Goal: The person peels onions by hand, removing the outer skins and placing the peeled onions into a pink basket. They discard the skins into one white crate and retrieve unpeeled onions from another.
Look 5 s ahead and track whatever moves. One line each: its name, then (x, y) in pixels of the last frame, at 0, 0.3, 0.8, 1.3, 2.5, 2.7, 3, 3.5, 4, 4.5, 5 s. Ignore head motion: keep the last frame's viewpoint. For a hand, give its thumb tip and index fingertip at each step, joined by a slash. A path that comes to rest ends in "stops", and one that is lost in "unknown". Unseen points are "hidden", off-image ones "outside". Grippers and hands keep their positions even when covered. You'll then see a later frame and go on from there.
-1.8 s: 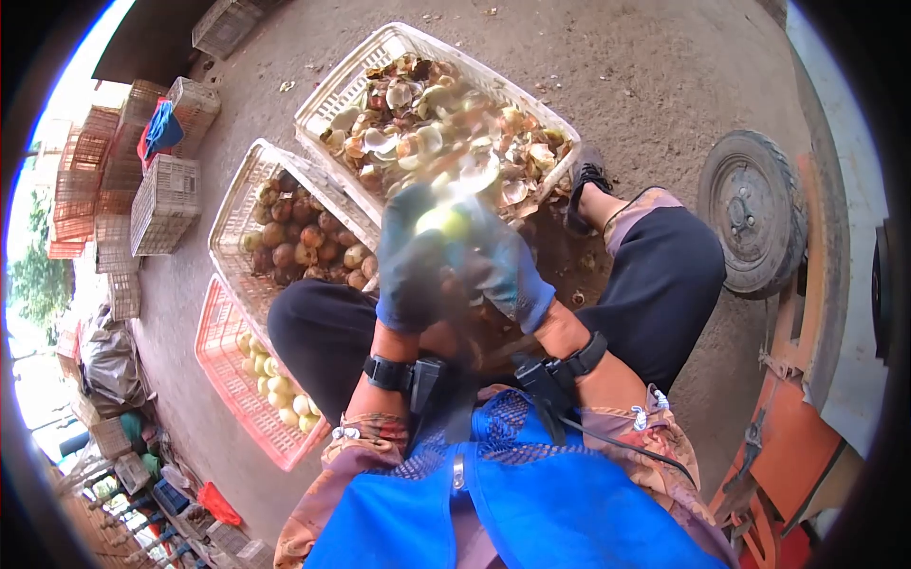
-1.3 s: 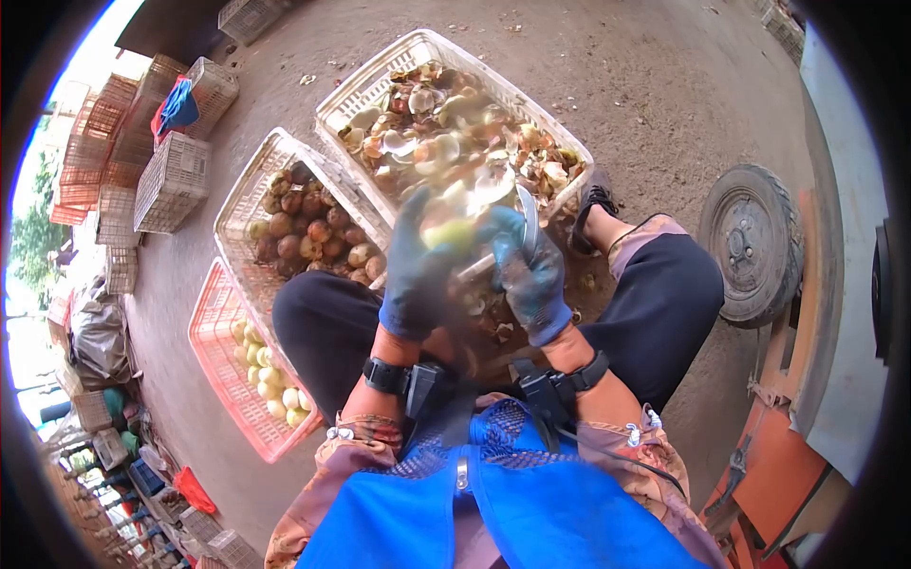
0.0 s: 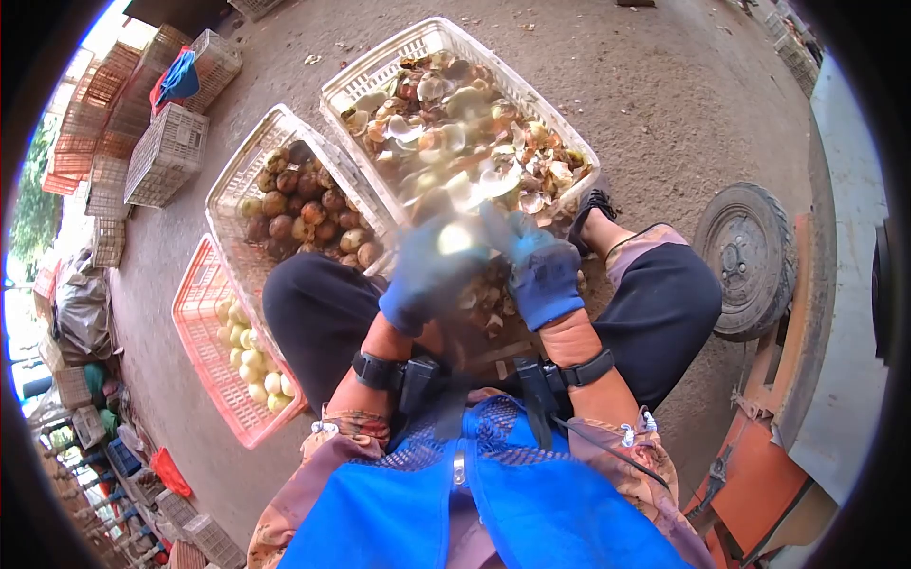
pale peeled onion: (455, 240) (450, 233) (449, 232) (462, 230) (455, 228) (459, 235) (475, 238) (465, 236) (477, 243) (477, 240) (447, 218)
small paring knife: (494, 228) (489, 236) (492, 235) hidden (498, 230) (499, 234) (524, 208) (502, 243) (519, 224) (529, 211) (524, 184)
left hand: (475, 269)/(477, 245) (471, 263)/(470, 246) (476, 250)/(472, 230) (481, 246)/(475, 216) (470, 239)/(449, 188) (468, 260)/(435, 174) (494, 266)/(450, 168) (480, 262)/(445, 166) (491, 264)/(448, 179) (492, 262)/(452, 181) (465, 229)/(464, 205)
right hand: (520, 246)/(483, 200) (518, 251)/(486, 208) (513, 254)/(498, 226) (493, 255)/(486, 218) (517, 251)/(492, 208) (521, 253)/(494, 212) (524, 232)/(518, 203) (524, 260)/(508, 229) (523, 252)/(516, 219) (527, 225)/(523, 217) (522, 217)/(519, 202)

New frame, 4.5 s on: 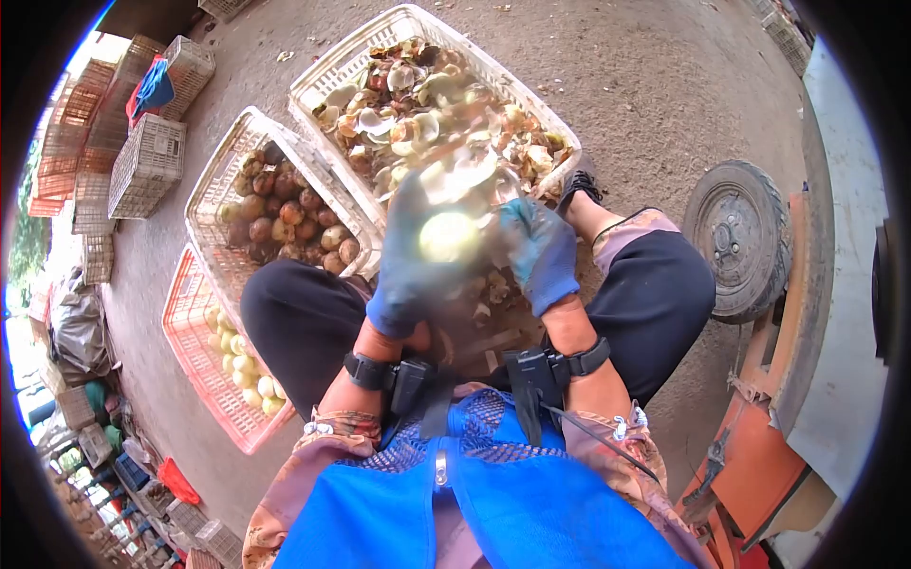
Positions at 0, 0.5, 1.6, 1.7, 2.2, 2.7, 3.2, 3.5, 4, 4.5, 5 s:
pale peeled onion: (448, 238) (416, 217) (363, 269) (273, 270) hidden hidden hidden hidden hidden hidden hidden
small paring knife: (504, 202) (497, 175) (488, 197) (507, 204) (542, 218) (568, 251) (531, 227) (531, 219) (537, 212) (459, 213) (369, 309)
brown-skinned onion: hidden hidden hidden hidden hidden hidden hidden hidden hidden (205, 242) (317, 266)
left hand: (465, 260)/(420, 177) (434, 228)/(434, 201) (312, 252)/(350, 231) (276, 289)/(264, 260) (252, 341)/(250, 326) (196, 288)/(205, 265) (227, 214)/(232, 214) (293, 182)/(286, 169) (308, 181)/(299, 171) (173, 257)/(195, 221) (302, 271)/(323, 234)
right hand: (502, 218)/(498, 208) (496, 210)/(493, 193) (491, 226)/(485, 199) (492, 231)/(489, 202) (525, 232)/(515, 212) (551, 249)/(549, 240) (513, 236)/(517, 233) (513, 230)/(516, 231) (519, 225)/(524, 224) (456, 241)/(457, 207) (400, 331)/(379, 292)

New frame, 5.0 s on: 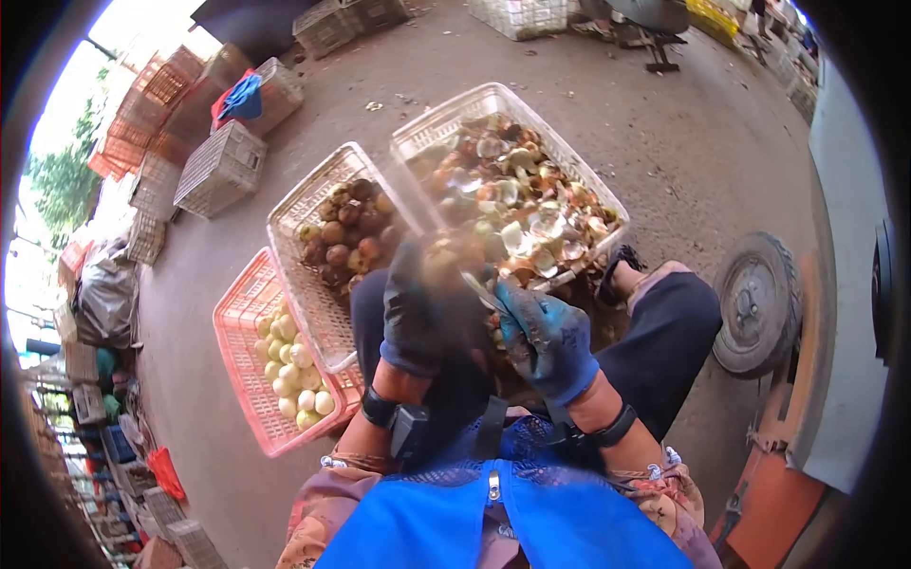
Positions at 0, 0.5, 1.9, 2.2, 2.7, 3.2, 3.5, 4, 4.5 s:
small paring knife: (487, 296) (510, 300) (521, 280) (531, 271) (544, 262) (557, 253) (565, 247) (579, 261) (548, 238)
brown-skinned onion: (447, 262) (490, 272) (505, 262) (509, 264) (534, 255) (521, 250) (515, 250) (546, 260) (507, 256)
left hand: (438, 260)/(453, 241) (478, 257)/(484, 251) (514, 263)/(494, 240) (514, 256)/(501, 235) (535, 270)/(512, 227) (528, 256)/(505, 226) (541, 256)/(480, 202) (547, 283)/(492, 215) (501, 246)/(506, 234)
right hand: (505, 318)/(499, 282) (509, 312)/(519, 300) (529, 299)/(533, 284) (531, 283)/(532, 273) (541, 278)/(534, 269) (536, 274)/(528, 271) (551, 260)/(547, 233) (584, 262)/(547, 255) (544, 274)/(539, 247)

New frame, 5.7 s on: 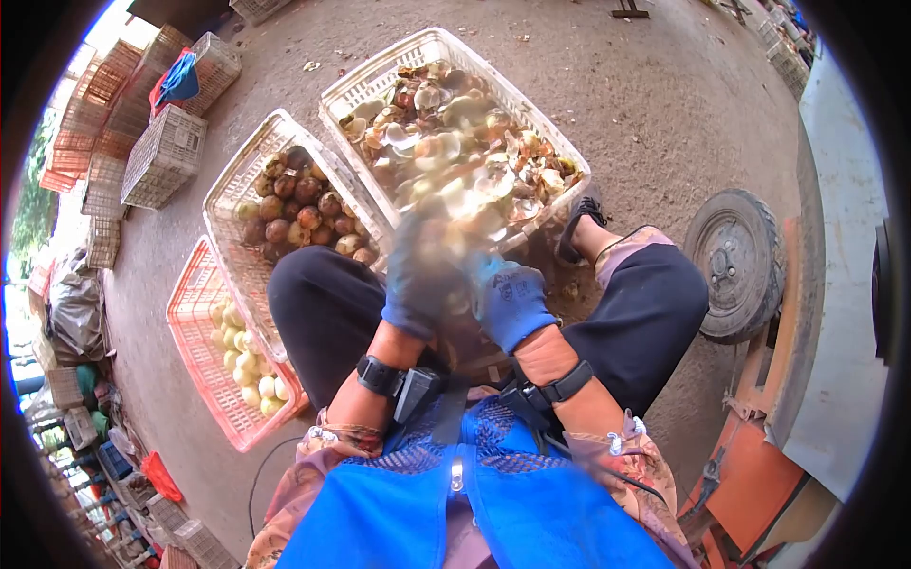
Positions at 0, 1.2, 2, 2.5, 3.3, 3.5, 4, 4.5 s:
small paring knife: (471, 259) (490, 245) hidden hidden hidden hidden (489, 251) (501, 239)
left hand: (431, 224)/(443, 225) (422, 220)/(441, 209) (425, 224)/(454, 217) (445, 226)/(446, 217) (468, 236)/(449, 214) (455, 223)/(458, 209) (471, 240)/(470, 221) (470, 244)/(466, 214)
right hand: (479, 280)/(482, 265) (492, 262)/(488, 247) (475, 278)/(482, 267) (473, 283)/(485, 257) (485, 269)/(485, 251) (484, 268)/(487, 262) (489, 272)/(491, 257) (502, 254)/(501, 247)

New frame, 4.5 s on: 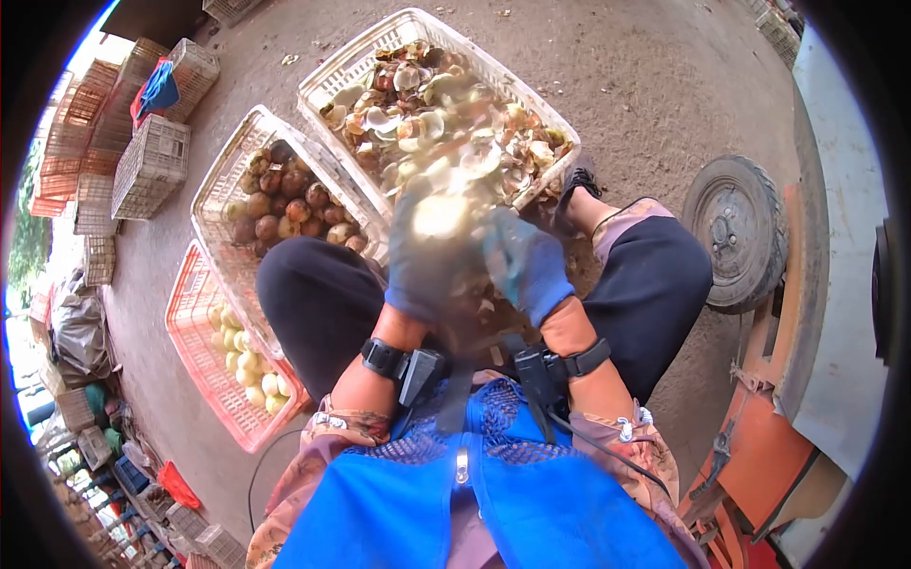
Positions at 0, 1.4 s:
brown-skinned onion: (441, 220) (460, 228)
right hand: (492, 232)/(490, 225) (473, 258)/(473, 199)

